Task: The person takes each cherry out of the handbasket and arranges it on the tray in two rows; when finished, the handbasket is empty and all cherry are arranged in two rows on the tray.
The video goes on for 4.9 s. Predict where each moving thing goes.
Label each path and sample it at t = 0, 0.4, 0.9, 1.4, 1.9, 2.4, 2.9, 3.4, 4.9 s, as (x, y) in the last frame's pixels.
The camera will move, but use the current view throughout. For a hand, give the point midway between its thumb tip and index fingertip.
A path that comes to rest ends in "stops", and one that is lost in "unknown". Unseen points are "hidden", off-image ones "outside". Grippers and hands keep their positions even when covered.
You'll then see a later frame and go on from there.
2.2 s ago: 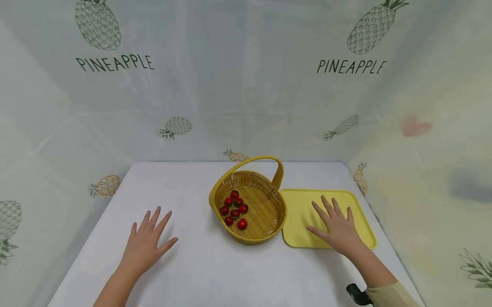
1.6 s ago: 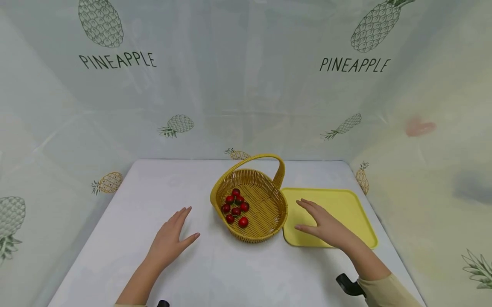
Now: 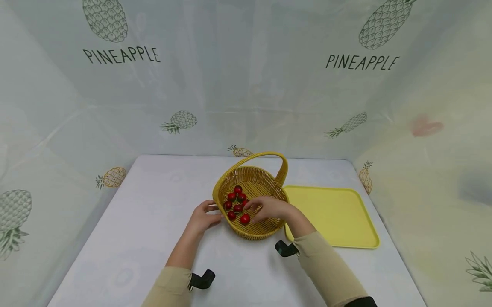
red cherry: (245, 219) (245, 219) (244, 219) (244, 219) (253, 215) (270, 208) (289, 199) (299, 195) (302, 196)
right hand: (248, 219) (245, 221) (244, 223) (245, 223) (254, 219) (272, 212) (290, 203) (300, 198) (304, 200)

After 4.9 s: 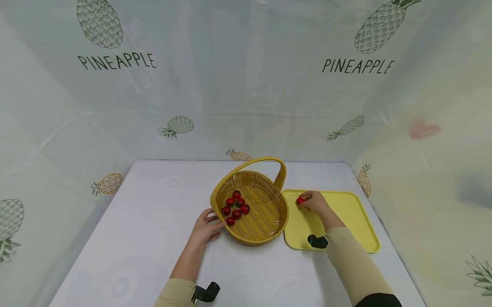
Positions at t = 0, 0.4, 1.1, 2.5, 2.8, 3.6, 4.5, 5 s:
right hand: (302, 204) (302, 203) (303, 195) (249, 206) (240, 211) (229, 225) (229, 229) (236, 226)

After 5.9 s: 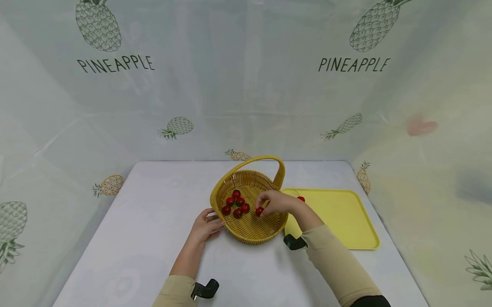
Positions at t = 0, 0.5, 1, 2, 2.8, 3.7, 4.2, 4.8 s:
red cherry: (260, 211) (278, 207) (293, 206) (313, 204) stops
right hand: (260, 215) (279, 211) (296, 208) (316, 206) (317, 203) (315, 203) (316, 203) (314, 197)

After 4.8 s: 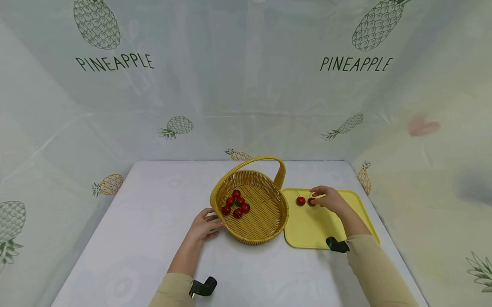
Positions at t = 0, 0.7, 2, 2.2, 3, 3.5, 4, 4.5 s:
red cherry: (245, 208) (245, 208) (245, 208) (245, 208) (243, 209) (247, 209) (254, 208) (266, 208)
right hand: (314, 198) (287, 202) (249, 211) (245, 212) (242, 216) (245, 216) (253, 214) (264, 214)

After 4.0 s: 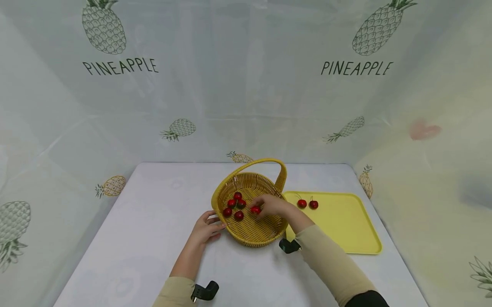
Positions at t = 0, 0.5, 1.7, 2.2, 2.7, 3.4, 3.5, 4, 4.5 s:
red cherry: (255, 210) (267, 210) (300, 209) (314, 211) (328, 211) (331, 205) (330, 205) (328, 204) (326, 204)
right hand: (254, 216) (265, 216) (299, 214) (316, 215) (330, 214) (335, 206) (335, 205) (332, 205) (331, 206)

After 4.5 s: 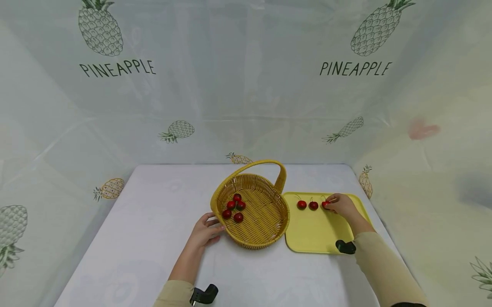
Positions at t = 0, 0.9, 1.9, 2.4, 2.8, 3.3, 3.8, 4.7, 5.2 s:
right hand: (330, 207) (328, 206) (317, 200) (294, 204) (276, 210) (258, 215) (247, 221) (237, 223) (238, 224)

